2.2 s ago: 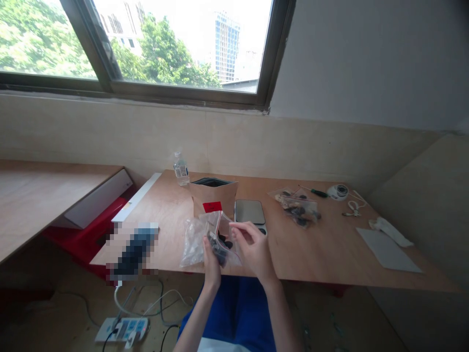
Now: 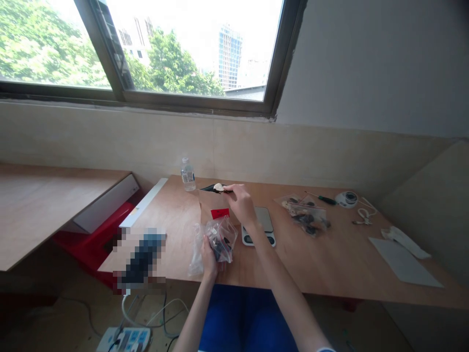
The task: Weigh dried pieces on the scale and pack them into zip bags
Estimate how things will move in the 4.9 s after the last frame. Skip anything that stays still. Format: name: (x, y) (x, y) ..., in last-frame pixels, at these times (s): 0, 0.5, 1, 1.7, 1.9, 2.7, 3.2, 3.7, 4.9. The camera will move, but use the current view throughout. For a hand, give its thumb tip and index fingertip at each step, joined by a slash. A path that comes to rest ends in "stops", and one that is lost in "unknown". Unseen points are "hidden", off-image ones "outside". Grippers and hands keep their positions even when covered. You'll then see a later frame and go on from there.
clear zip bag with red seal: (221, 240) (220, 241) (224, 241) (223, 238) (225, 237) (225, 237) (224, 233) (221, 235) (231, 233)
round brown dried slice: hidden hidden hidden (233, 226) (240, 217) (225, 188) hidden hidden hidden
small dark dried piece: hidden hidden hidden hidden hidden (221, 245) (221, 242) (221, 242) (230, 179)
left hand: (206, 236)/(217, 239) (207, 239)/(214, 231) (222, 241)/(216, 228) (220, 238)/(216, 229) (219, 238)/(215, 231) (218, 242)/(217, 233) (222, 244)/(220, 235) (224, 241)/(217, 227) (232, 242)/(232, 241)
right hand: (225, 191)/(224, 189) (239, 214)/(229, 213) (223, 242)/(221, 234) (234, 229)/(232, 229) (240, 219)/(239, 218) (227, 188)/(223, 177) (233, 229)/(230, 230) (227, 234)/(225, 240) (237, 179)/(236, 179)

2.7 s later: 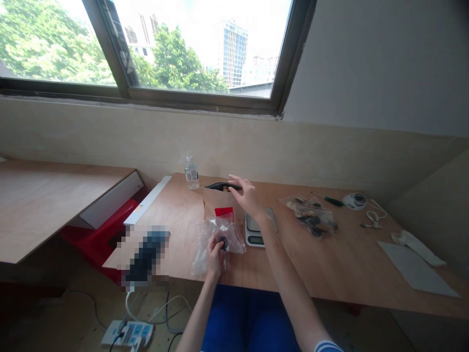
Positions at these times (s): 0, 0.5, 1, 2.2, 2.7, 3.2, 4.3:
clear zip bag with red seal: (228, 237) (227, 233) (224, 235) (235, 232) (241, 235) (254, 232) (212, 248)
clear zip bag with red seal: (317, 217) (317, 217) (317, 217) (317, 217) (317, 217) (317, 217) (302, 226)
small dark dried piece: (224, 244) (225, 242) (224, 242) (235, 178) hidden hidden hidden
left hand: (222, 241)/(220, 233) (225, 244)/(223, 235) (228, 241)/(221, 227) (236, 242)/(236, 240) (237, 246)/(241, 242) (241, 239)/(244, 231) (232, 243)/(232, 231)
right hand: (231, 187)/(227, 176) (237, 229)/(233, 230) (231, 234)/(228, 239) (243, 178)/(241, 178) (251, 218)/(250, 218) (270, 213)/(264, 214) (319, 224)/(318, 221)

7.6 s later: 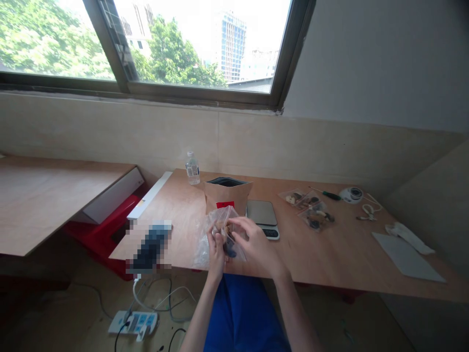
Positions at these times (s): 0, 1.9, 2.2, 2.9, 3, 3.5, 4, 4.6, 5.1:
clear zip bag with red seal: (226, 234) (222, 235) (222, 234) (223, 231) (223, 231) (226, 227) (225, 226) (226, 223) (239, 223)
dark round dried slice: hidden hidden hidden (224, 229) (224, 229) (233, 218) (231, 177) hidden hidden
right hand: (235, 232)/(227, 222) (228, 189)/(223, 189) (234, 205)/(227, 207) (220, 240)/(213, 228) (221, 240)/(215, 229) (230, 222)/(231, 218) (232, 181)/(231, 176) (239, 218)/(238, 215) (233, 233)/(230, 229)

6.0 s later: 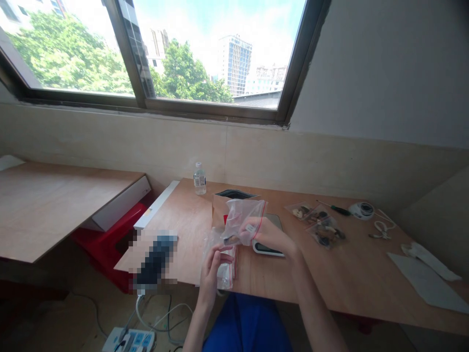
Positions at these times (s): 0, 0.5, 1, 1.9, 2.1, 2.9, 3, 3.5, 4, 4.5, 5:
clear zip bag with red seal: (242, 223) (202, 232) (215, 238) (233, 256) (224, 250) (221, 252) hidden hidden hidden hidden hidden
clear zip bag with red seal: (327, 235) (327, 235) (327, 235) (327, 235) (327, 235) (301, 227) (278, 236) (241, 257) (238, 252) (239, 256) (250, 262)
thin brown dried slice: (232, 240) (242, 206) hidden hidden hidden hidden hidden hidden hidden hidden hidden
left hand: (219, 251)/(227, 248) (197, 249)/(203, 253) (206, 253)/(211, 259) (223, 248)/(225, 251) (215, 244)/(217, 245) (238, 247)/(238, 233) (246, 246)/(244, 228) (243, 251)/(241, 255) (241, 247)/(248, 250) (245, 253)/(251, 254) (250, 257)/(252, 271)
right hand: (241, 233)/(239, 239) (252, 208)/(250, 210) (247, 210)/(241, 205) (240, 233)/(235, 235) (277, 224)/(274, 221) (310, 229)/(311, 228) (295, 230)/(294, 229) (246, 241)/(246, 243) (244, 253)/(244, 252) (250, 252)/(246, 254) (258, 254)/(257, 262)

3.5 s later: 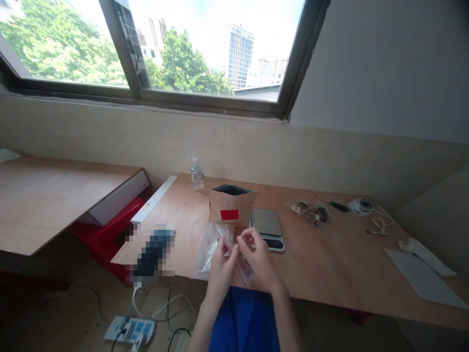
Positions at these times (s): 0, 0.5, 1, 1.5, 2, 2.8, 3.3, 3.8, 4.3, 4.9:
clear zip bag with red seal: (234, 252) (232, 247) (233, 251) (244, 257) (243, 254) (257, 247) (242, 248) (229, 241) (225, 241) (225, 239)
left hand: (238, 246)/(235, 249) (235, 242)/(242, 245) (239, 248)/(245, 249) (244, 253)/(246, 266) (243, 277)/(249, 290) (244, 262)/(246, 282) (227, 245)/(234, 233) (216, 240)/(221, 231) (213, 240)/(224, 236) (217, 240)/(224, 237)
right hand: (241, 236)/(240, 239) (238, 249)/(239, 247) (244, 248)/(240, 249) (252, 250)/(251, 257) (251, 252)/(248, 256) (277, 230)/(273, 231) (257, 231)/(254, 228) (225, 244)/(218, 227) (222, 241)/(218, 231) (225, 238)/(224, 230)

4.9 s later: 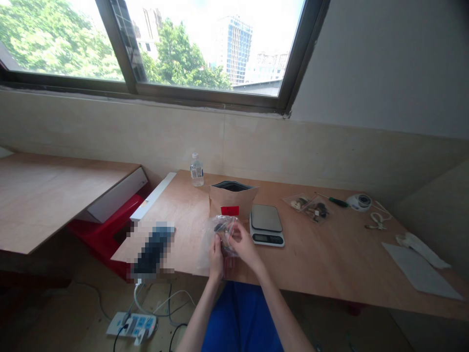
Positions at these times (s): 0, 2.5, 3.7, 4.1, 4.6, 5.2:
clear zip bag with red seal: (226, 236) (228, 234) (237, 227) (241, 230) (236, 230) (241, 233)
bunch of brown dried slices: hidden (225, 244) (237, 230) (243, 230) (264, 210) hidden
left hand: (218, 236)/(225, 233) (217, 241)/(218, 231) (229, 238)/(228, 228) (227, 237)/(228, 229) (222, 237)/(224, 231) (227, 238)/(230, 234)
right hand: (227, 235)/(225, 226) (237, 225)/(230, 226) (231, 235)/(230, 228) (235, 232)/(235, 228) (262, 208)/(261, 203) (252, 197)/(252, 185)

